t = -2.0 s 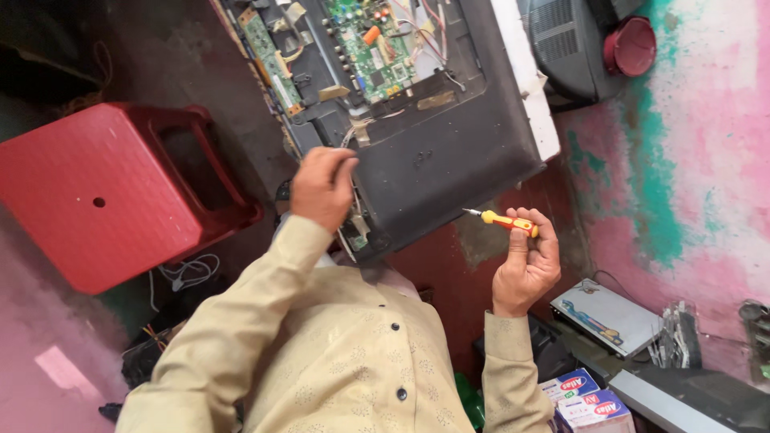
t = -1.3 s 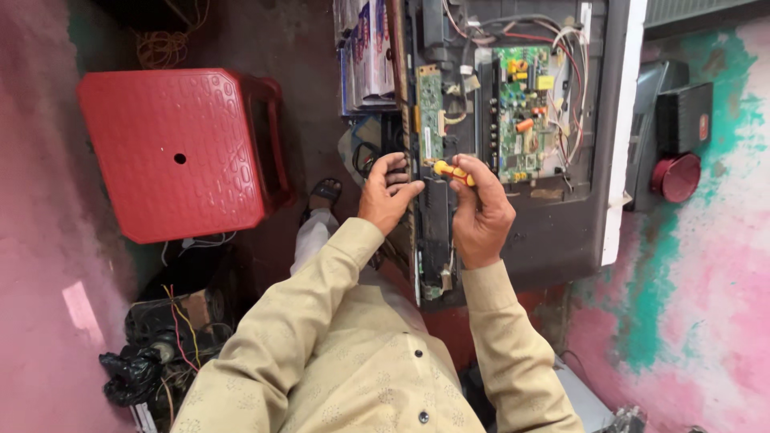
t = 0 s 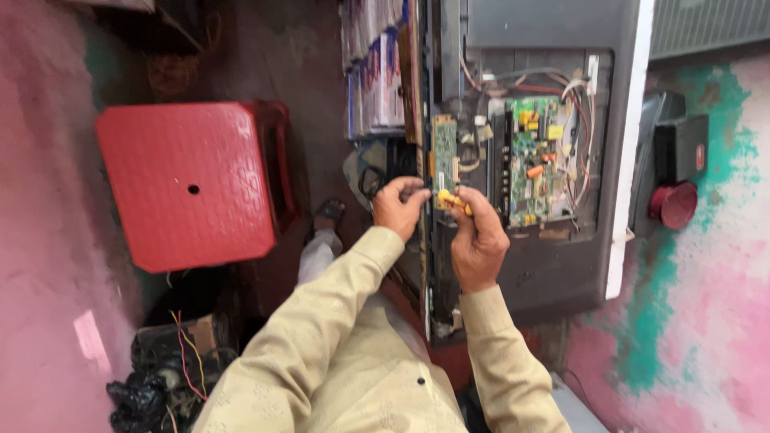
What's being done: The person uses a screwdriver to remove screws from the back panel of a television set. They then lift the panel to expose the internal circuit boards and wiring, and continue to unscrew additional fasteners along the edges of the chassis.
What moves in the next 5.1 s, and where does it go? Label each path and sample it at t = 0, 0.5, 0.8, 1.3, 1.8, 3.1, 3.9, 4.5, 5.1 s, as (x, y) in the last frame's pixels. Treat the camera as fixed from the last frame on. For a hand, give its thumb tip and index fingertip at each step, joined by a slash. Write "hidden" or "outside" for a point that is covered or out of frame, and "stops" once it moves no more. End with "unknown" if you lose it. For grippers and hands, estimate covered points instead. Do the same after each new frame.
left hand: (429, 189)/(422, 181) (428, 184)/(421, 176) (428, 185)/(421, 176) (428, 179)/(424, 168) (429, 187)/(425, 178) (421, 195)/(418, 191) (414, 195)/(416, 190) stops
right hand: (459, 208)/(463, 191) (454, 199)/(455, 179) (443, 205)/(449, 179) (439, 198)/(447, 179) (435, 208)/(458, 182) (443, 205)/(447, 185) (434, 207)/(446, 184) (442, 205)/(449, 181) (432, 210)/(451, 185)

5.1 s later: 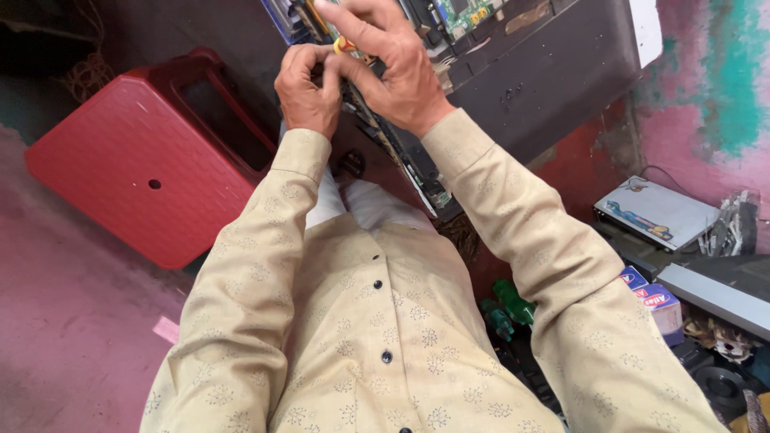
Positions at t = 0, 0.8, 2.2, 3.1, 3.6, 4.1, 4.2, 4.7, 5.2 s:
yellow and red screwdriver: (343, 46) (337, 42) (328, 39) (300, 20) (321, 39) outside outside outside outside
left hand: (332, 57)/(330, 52) (342, 60)/(337, 50) (342, 53)/(338, 45) (343, 51)/(338, 48) (346, 53)/(342, 45) (341, 41)/(339, 41) (325, 29)/(326, 31) outside outside
right hand: (338, 60)/(328, 10) (342, 62)/(328, 6) (336, 71)/(314, 16) (297, 36)/(289, 33) (316, 70)/(325, 18) outside outside outside outside

